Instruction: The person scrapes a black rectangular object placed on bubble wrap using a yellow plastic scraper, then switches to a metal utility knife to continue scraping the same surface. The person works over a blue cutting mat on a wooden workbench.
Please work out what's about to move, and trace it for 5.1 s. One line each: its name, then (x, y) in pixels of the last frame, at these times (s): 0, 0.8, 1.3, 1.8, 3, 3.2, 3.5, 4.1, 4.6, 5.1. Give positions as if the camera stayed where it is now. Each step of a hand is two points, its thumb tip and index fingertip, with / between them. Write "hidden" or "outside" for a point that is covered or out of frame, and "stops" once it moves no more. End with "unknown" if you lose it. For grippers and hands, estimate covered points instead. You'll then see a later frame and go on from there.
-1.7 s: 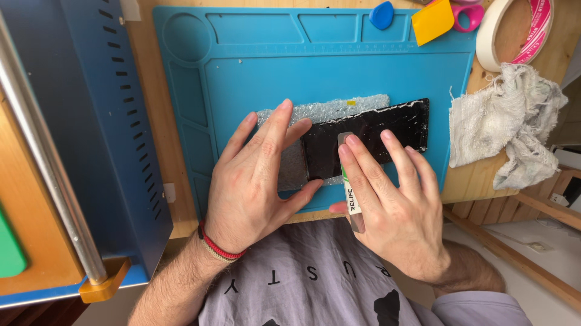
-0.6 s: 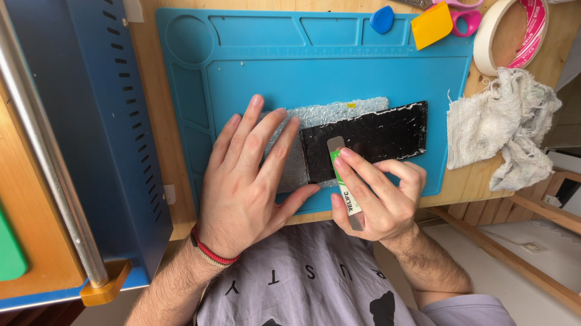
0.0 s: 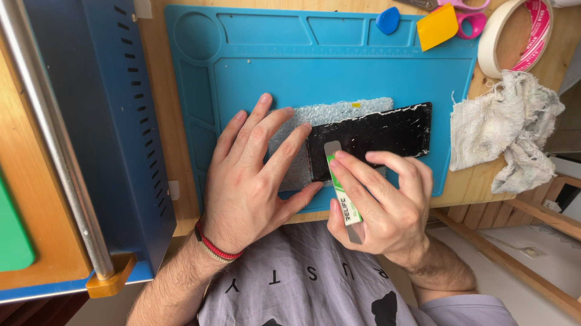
metal scraper blade with green and white label: (344, 192) (335, 177) (339, 181) (347, 189) (334, 176) (336, 177) (340, 179) (333, 178) (329, 180) (327, 184)
right hand: (335, 193)/(331, 159) (329, 185)/(325, 150) (333, 183)/(326, 149) (337, 188)/(330, 152) (330, 184)/(325, 149) (333, 185)/(327, 150) (334, 184)/(329, 148) (332, 184)/(323, 150) (329, 189)/(317, 156) (326, 191)/(317, 155)

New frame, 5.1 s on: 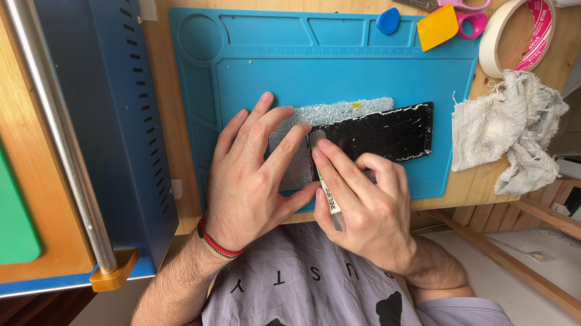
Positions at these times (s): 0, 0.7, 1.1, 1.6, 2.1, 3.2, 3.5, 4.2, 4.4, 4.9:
metal scraper blade with green and white label: (327, 182) (324, 181) (326, 178) (325, 180) (333, 183) (325, 185) (325, 182) (329, 196) (331, 198) (410, 206)
right hand: (326, 189)/(317, 154) (320, 186)/(316, 149) (323, 187)/(318, 151) (321, 188)/(315, 151) (326, 183)/(321, 147) (321, 191)/(314, 155) (322, 189)/(316, 150) (323, 196)/(317, 158) (324, 196)/(317, 158) (413, 217)/(416, 195)

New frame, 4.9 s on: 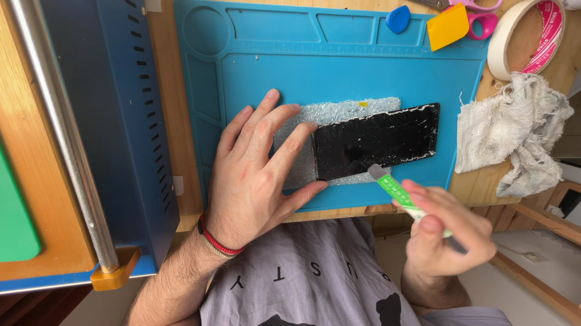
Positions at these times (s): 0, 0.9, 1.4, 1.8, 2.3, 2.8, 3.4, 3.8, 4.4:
metal scraper blade with green and white label: (415, 208) (354, 103) (356, 91) (336, 120) (339, 113) (337, 115) (348, 97) (338, 113) (346, 101)
left hand: (330, 178)/(311, 127) (320, 178)/(306, 129) (319, 179)/(306, 130) (318, 180)/(306, 131) (319, 178)/(306, 130) stops
right hand: (418, 219)/(422, 197) (332, 132)/(350, 101) (332, 121)/(368, 102) (323, 139)/(343, 112) (324, 133)/(341, 105) (322, 135)/(348, 108) (324, 128)/(352, 103) (321, 139)/(346, 114) (324, 131)/(358, 108)

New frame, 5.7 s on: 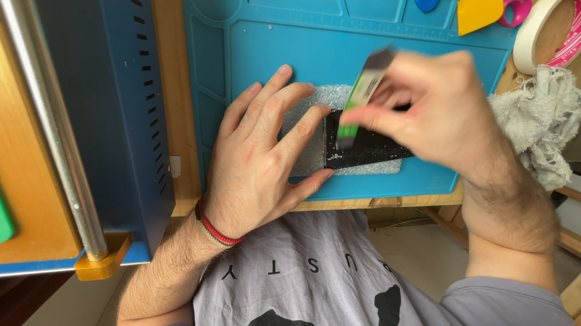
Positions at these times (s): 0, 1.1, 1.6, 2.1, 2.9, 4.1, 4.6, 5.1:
metal scraper blade with green and white label: (363, 97) (364, 104) (362, 90) (364, 72) (348, 107) (387, 85) (363, 65) (357, 79)
left hand: (334, 163)/(323, 111) (334, 164)/(323, 110) (335, 163)/(323, 112) (335, 163)/(324, 111) (337, 163)/(325, 111) (341, 150)/(333, 106) (351, 165)/(327, 107) (350, 164)/(326, 108)
right hand: (340, 126)/(354, 88) (344, 126)/(368, 95) (343, 116)/(371, 86) (337, 102)/(386, 69) (334, 126)/(375, 94) (359, 114)/(410, 83) (334, 101)/(381, 72) (331, 119)/(376, 86)

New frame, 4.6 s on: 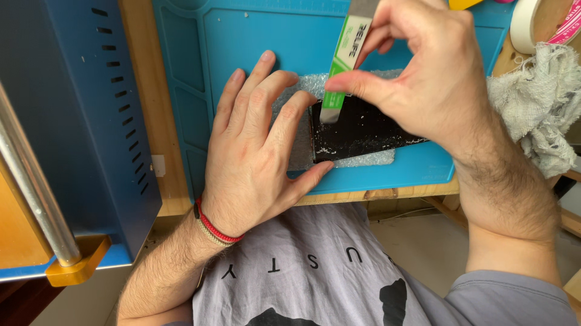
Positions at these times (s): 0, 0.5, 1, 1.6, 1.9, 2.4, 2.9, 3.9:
metal scraper blade with green and white label: (347, 53) (342, 67) (336, 80) (321, 106) (324, 93) (330, 94) (339, 87) (360, 81)
right hand: (319, 92)/(366, 58) (317, 111)/(362, 73) (313, 118)/(352, 81) (308, 133)/(353, 88) (306, 126)/(363, 75) (312, 129)/(363, 77) (316, 132)/(372, 79) (327, 121)/(390, 74)

